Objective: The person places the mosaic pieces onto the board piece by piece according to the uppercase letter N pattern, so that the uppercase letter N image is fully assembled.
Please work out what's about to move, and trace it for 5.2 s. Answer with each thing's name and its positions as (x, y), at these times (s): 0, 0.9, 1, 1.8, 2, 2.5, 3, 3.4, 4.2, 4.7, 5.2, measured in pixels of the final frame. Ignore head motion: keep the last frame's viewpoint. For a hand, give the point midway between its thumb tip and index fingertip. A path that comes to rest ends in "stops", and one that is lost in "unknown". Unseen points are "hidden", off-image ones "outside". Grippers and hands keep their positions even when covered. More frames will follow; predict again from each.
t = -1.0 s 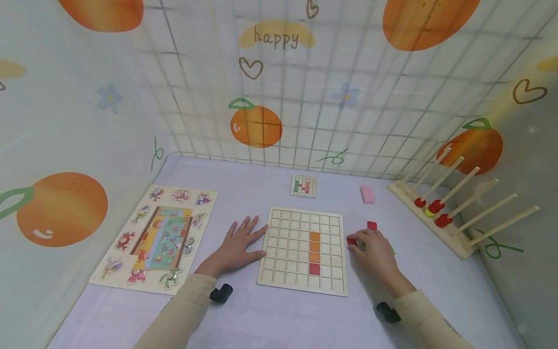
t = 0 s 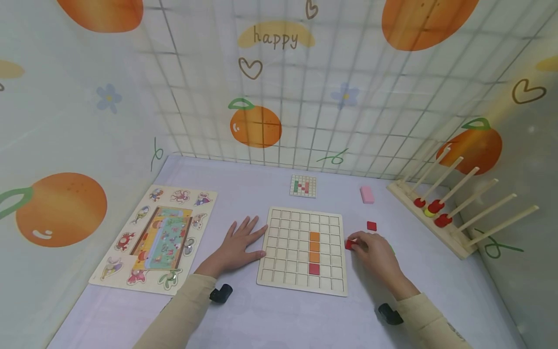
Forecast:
red square mosaic tile: (349, 244) (340, 244) (336, 246) (311, 254) (308, 255) (301, 256) stops
right hand: (348, 244) (338, 243) (334, 244) (309, 254) (305, 255) (299, 256) (300, 257) (300, 257) (300, 256) (309, 254) (330, 243)

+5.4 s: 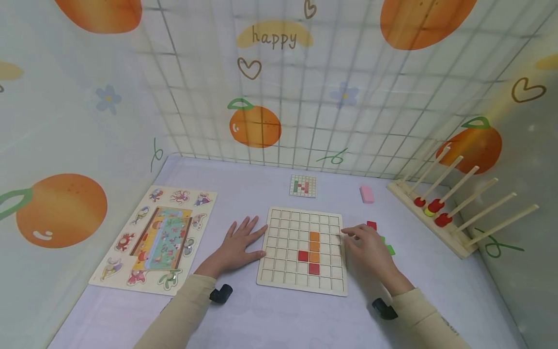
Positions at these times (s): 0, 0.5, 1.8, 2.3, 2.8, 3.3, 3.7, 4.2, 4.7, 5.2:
red square mosaic tile: (371, 225) (371, 226) (353, 232) (351, 236) (351, 238) (351, 239) (350, 238) (341, 238) (329, 240) (313, 243)
right hand: (341, 236) (361, 225) (350, 233) (349, 237) (349, 239) (350, 238) (349, 236) (341, 236) (328, 239) (311, 242)

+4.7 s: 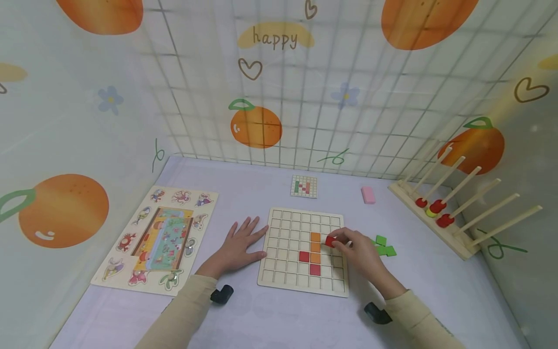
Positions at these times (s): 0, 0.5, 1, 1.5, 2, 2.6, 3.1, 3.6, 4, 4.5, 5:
red square mosaic tile: (330, 240) (314, 244) (301, 243) (293, 245) stops
right hand: (329, 240) (312, 243) (299, 243) (291, 243) (291, 245) (291, 245) (291, 244) (298, 243) (308, 243) (325, 244) (347, 242)

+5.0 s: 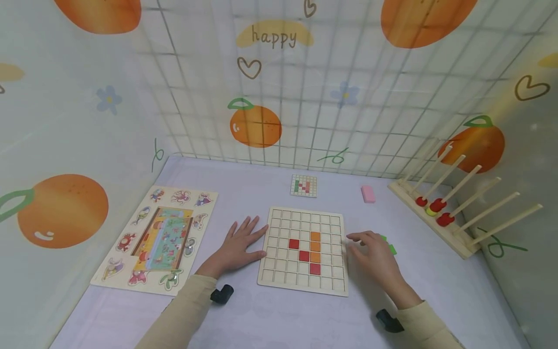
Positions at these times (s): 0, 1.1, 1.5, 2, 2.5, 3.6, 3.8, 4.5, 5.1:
green square mosaic tile: hidden (369, 241) (361, 244) (356, 246) (355, 246) (352, 244) (349, 243) (330, 239) (309, 236)
right hand: (347, 241) (366, 241) (360, 243) (354, 245) (353, 247) (351, 241) (349, 240) (328, 237) (308, 234)

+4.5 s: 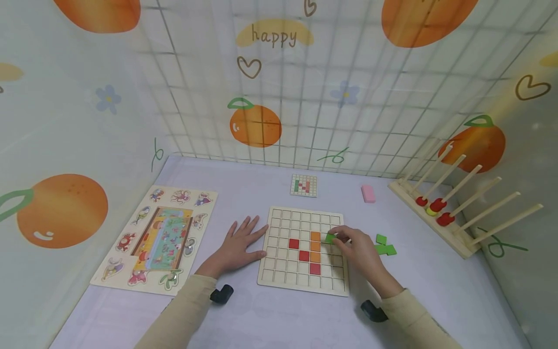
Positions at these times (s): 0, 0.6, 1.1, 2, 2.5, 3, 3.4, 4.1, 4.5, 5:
green square mosaic tile: (330, 238) (310, 235) (295, 234) (284, 233) stops
right hand: (328, 237) (308, 234) (293, 232) (282, 232) (281, 233) (282, 232) (287, 231) (306, 234) (321, 238) (348, 243)

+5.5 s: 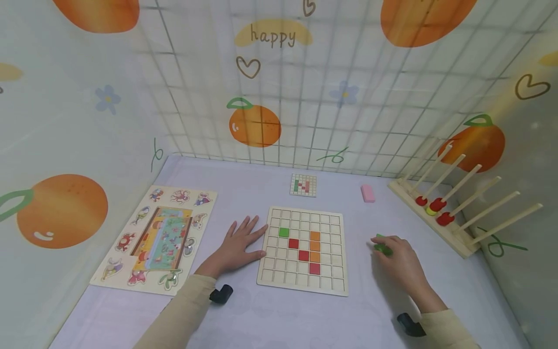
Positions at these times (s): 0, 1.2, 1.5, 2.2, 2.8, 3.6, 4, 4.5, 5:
green square mosaic tile: (379, 248) (361, 247) (359, 246) (359, 246) (359, 245) (348, 241) (335, 240) (317, 238) (299, 239)
right hand: (371, 247) (358, 247) (356, 246) (356, 248) (357, 246) (348, 240) (334, 239) (315, 239) (298, 239)

